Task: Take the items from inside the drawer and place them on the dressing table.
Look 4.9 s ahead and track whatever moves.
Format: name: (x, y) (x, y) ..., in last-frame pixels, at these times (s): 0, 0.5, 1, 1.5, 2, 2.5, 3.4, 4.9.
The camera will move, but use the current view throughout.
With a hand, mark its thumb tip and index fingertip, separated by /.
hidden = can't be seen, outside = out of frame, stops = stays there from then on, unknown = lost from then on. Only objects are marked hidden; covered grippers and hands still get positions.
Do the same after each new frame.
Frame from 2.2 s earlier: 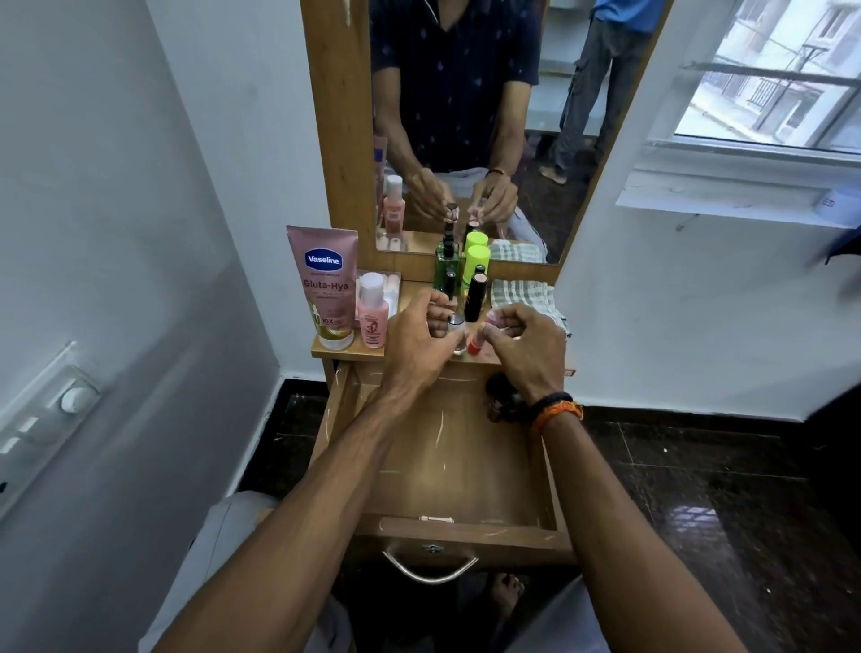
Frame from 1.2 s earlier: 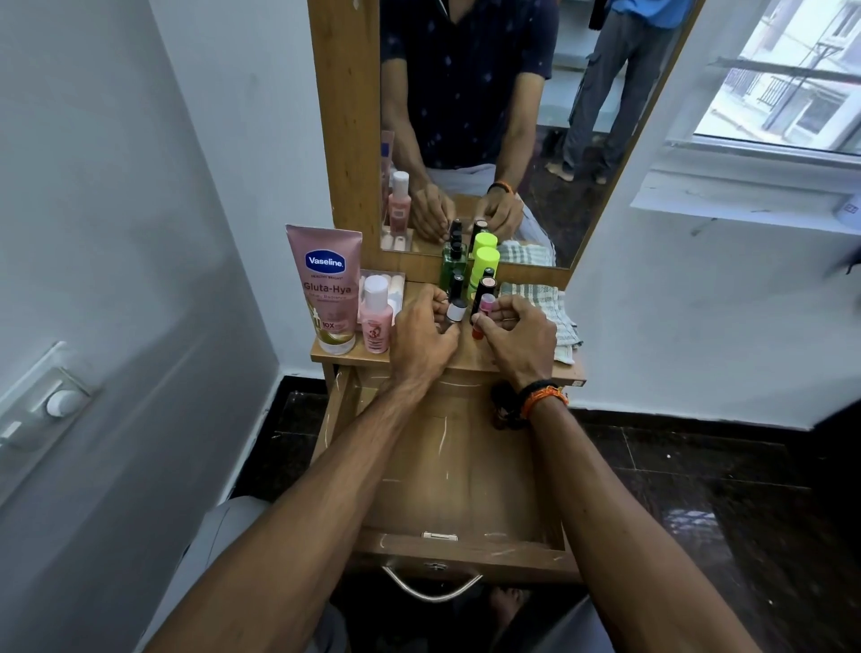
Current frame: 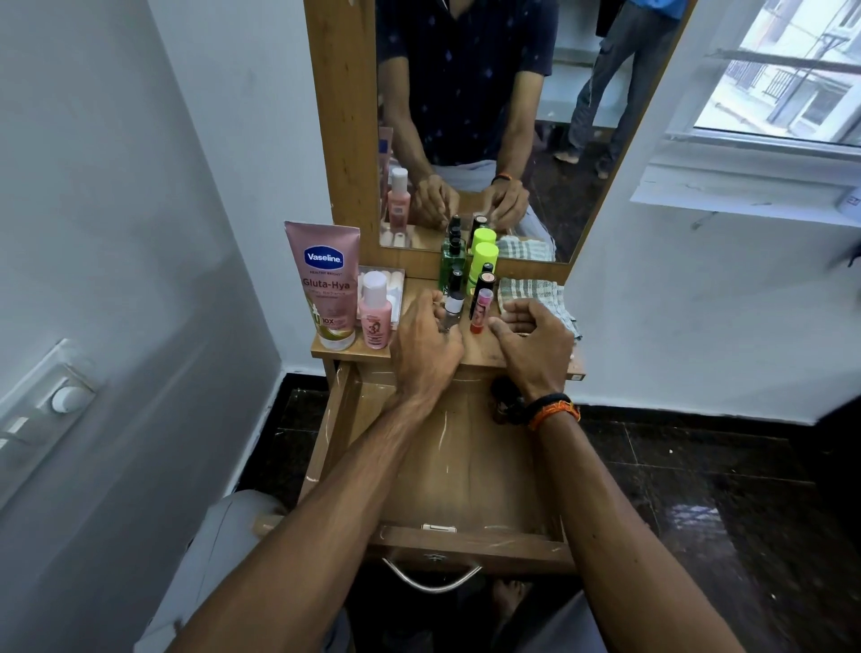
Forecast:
small brownish bottle with dark cap: hidden hidden (496, 401) (502, 401) (501, 407) (492, 402) (452, 319) (454, 317)
small brownish bottle with shiny cap: hidden hidden (522, 403) (522, 403) (521, 408) (518, 412) (479, 328) (478, 322)
left hand: (456, 328)/(443, 303) (485, 395)/(481, 395) (506, 412)/(503, 385) (505, 408)/(508, 386) (504, 419)/(508, 400) (499, 415)/(492, 396) (464, 323)/(443, 302) (464, 337)/(444, 312)
right hand: (490, 319)/(504, 311) (547, 389)/(544, 384) (522, 406)/(535, 386) (516, 407)/(530, 393) (515, 412)/(530, 396) (510, 416)/(527, 406) (477, 322)/(490, 318) (474, 338)/(493, 326)

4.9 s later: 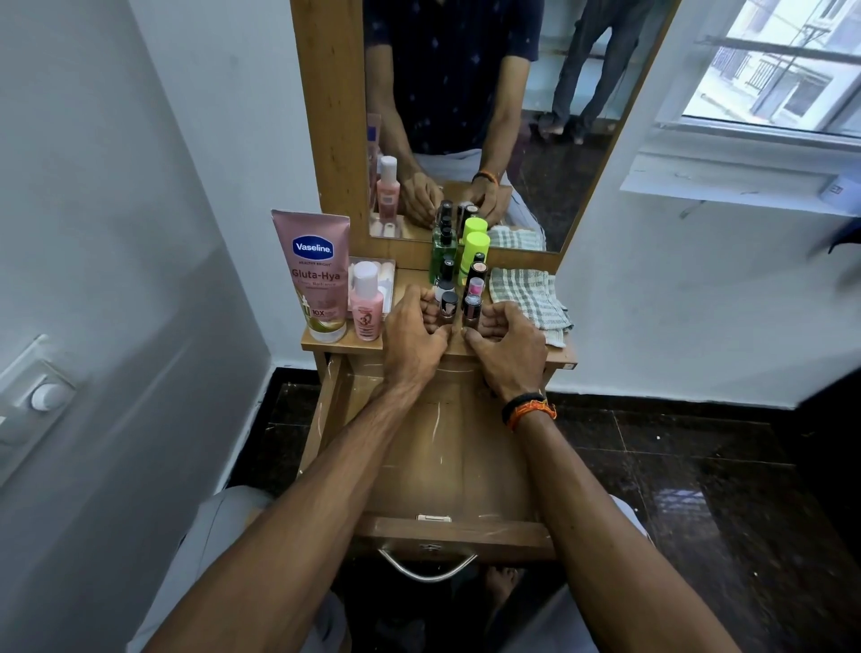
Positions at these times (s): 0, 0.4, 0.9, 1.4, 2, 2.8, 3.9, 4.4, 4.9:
brown nail polish with black cap: hidden hidden hidden hidden (488, 382) (486, 391) (440, 326) (442, 320) (446, 321)
lime green nail polish: hidden (505, 388) (505, 388) (504, 387) (510, 389) (511, 402) (470, 332) stops
left hand: (457, 328)/(436, 302) (450, 344)/(443, 339) (483, 398)/(481, 390) (493, 389)/(483, 374) (488, 393)/(487, 379) (498, 401)/(494, 391) (442, 337)/(442, 324) (442, 339)/(442, 324) (443, 339)/(431, 320)
right hand: (467, 328)/(485, 316) (504, 337)/(514, 335) (521, 387)/(531, 377) (512, 380)/(530, 372) (505, 377)/(526, 373) (510, 390)/(529, 385) (472, 316)/(483, 310) (468, 328)/(483, 319) (470, 334)/(484, 321)

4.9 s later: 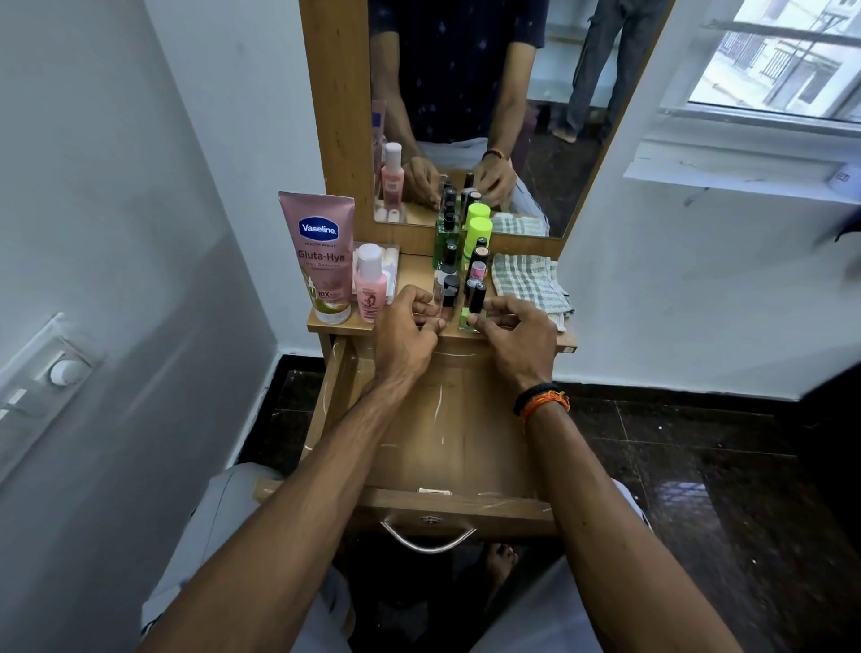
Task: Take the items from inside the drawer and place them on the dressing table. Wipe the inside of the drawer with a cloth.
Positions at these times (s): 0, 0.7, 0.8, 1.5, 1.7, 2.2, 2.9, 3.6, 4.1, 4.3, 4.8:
green and white checked cloth: (531, 284) (531, 284) (531, 284) (521, 276) (528, 269) (524, 377) (463, 428) (429, 438) (362, 379) (357, 378) (377, 418)
left hand: (445, 322)/(434, 303) (443, 321)/(431, 305) (438, 323)/(429, 309) (444, 374)/(438, 358) (438, 378)/(436, 360) (398, 418)/(400, 397) (363, 415)/(366, 396) (361, 417)/(367, 402) (362, 420)/(370, 403) (362, 417)/(369, 402) (354, 416)/(361, 402)
right hand: (471, 316)/(485, 304) (479, 319)/(492, 305) (498, 313)/(504, 305) (514, 296)/(523, 289) (533, 282)/(542, 277) (552, 356)/(541, 359) (456, 438)/(459, 398) (454, 459)/(420, 433) (378, 399)/(371, 366) (372, 397)/(363, 365) (379, 417)/(379, 390)

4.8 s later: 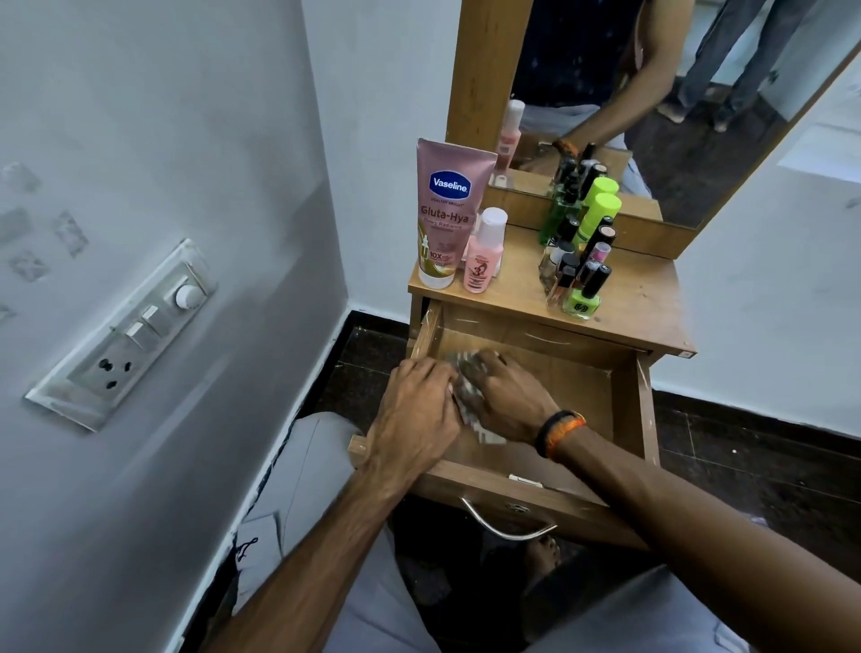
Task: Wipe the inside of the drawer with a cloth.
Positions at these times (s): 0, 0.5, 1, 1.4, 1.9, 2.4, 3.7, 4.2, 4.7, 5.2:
green and white checked cloth: (470, 390) (466, 414) (509, 413) (433, 420) (440, 420) (546, 458) (614, 485) (592, 472) (598, 396) (643, 488)
left hand: (450, 384)/(457, 372) (428, 383)/(441, 368) (421, 385)/(445, 367) (398, 371)/(413, 344) (412, 359)/(400, 354) (432, 373)/(412, 332) (424, 378)/(407, 356) (419, 380)/(405, 359) stops
right hand: (464, 389)/(464, 361) (443, 397)/(435, 374) (520, 426)/(488, 409) (452, 446)/(434, 444) (464, 445)/(439, 442) (573, 469)/(542, 459) (602, 476)/(599, 489) (611, 494)/(618, 488) (593, 440)/(590, 426) (604, 475)/(619, 478)

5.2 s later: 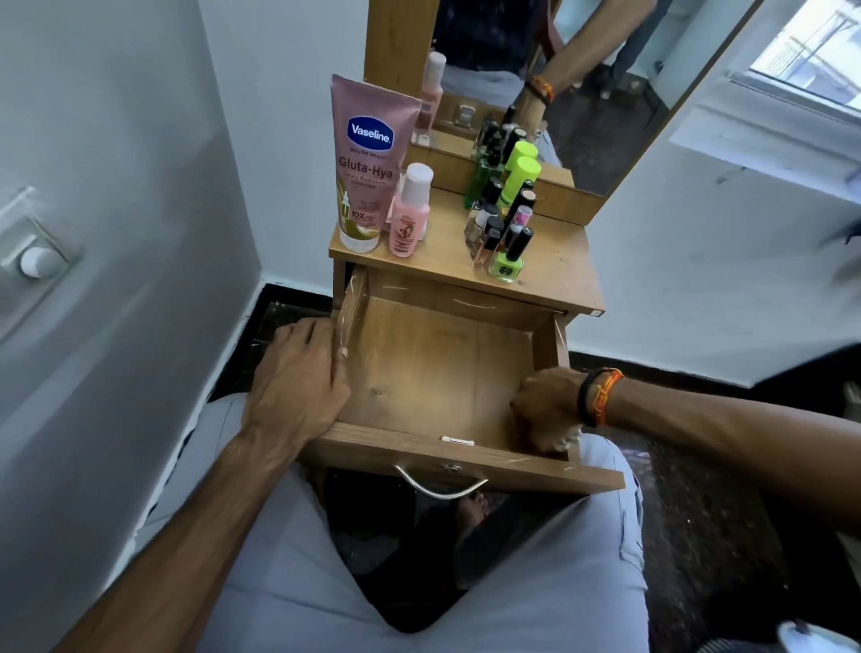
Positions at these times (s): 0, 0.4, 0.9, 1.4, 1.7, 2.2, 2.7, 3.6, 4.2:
green and white checked cloth: (562, 436) (537, 332) (510, 417) (508, 327) (482, 312) (417, 302) (386, 296) (395, 337) (371, 315)
left hand: (338, 353)/(333, 333) (340, 353)/(334, 332) (337, 354)/(334, 332) (332, 354)/(340, 334) (321, 368)/(343, 334) (327, 357)/(339, 329) stops
right hand: (528, 429)/(542, 430) (517, 374)/(528, 373) (481, 377)/(491, 386) (531, 342)/(529, 339) (495, 302)/(518, 316) (437, 302)/(421, 289) (410, 295)/(406, 290) (408, 338)/(386, 316) (377, 319)/(365, 309)

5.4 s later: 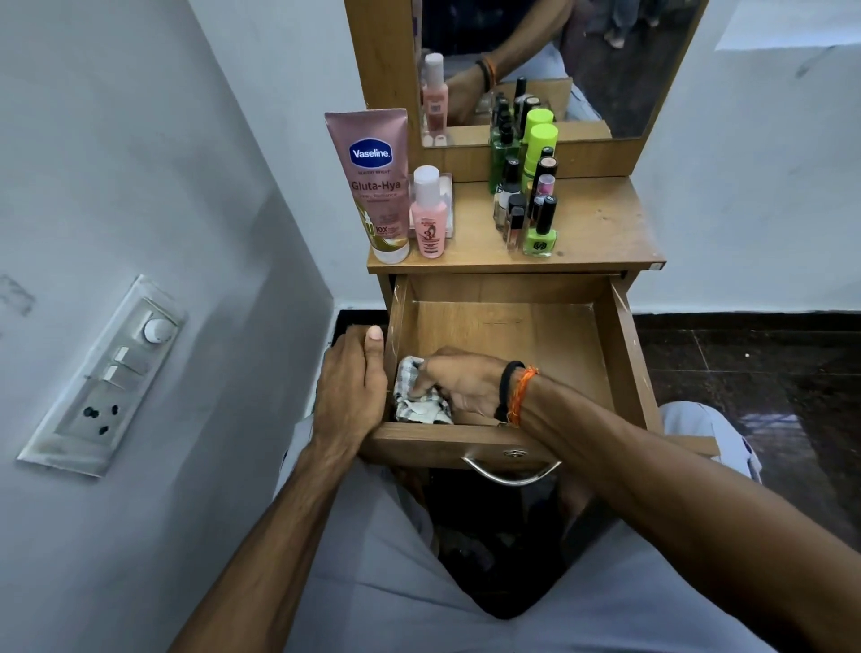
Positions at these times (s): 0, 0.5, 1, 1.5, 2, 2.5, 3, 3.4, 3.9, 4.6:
green and white checked cloth: (418, 393) (414, 365) (390, 351) (380, 372) (387, 298) (412, 386) (401, 419) (355, 423) (531, 431) (599, 422)
left hand: (372, 331)/(377, 353) (326, 316)/(373, 327) (305, 323)/(364, 324) (306, 323)/(351, 317) (310, 322)/(351, 317) (287, 328)/(351, 326) (271, 337)/(347, 325) (275, 332)/(352, 323) (401, 343)/(399, 332) (457, 356)/(430, 338)
right hand: (414, 394)/(403, 394) (414, 359)/(401, 358) (399, 365)/(372, 359) (388, 400)/(361, 393) (387, 309)/(379, 284) (406, 368)/(380, 367) (438, 467)/(405, 451) (380, 461)/(340, 432) (567, 473)/(518, 428) (649, 479)/(591, 407)

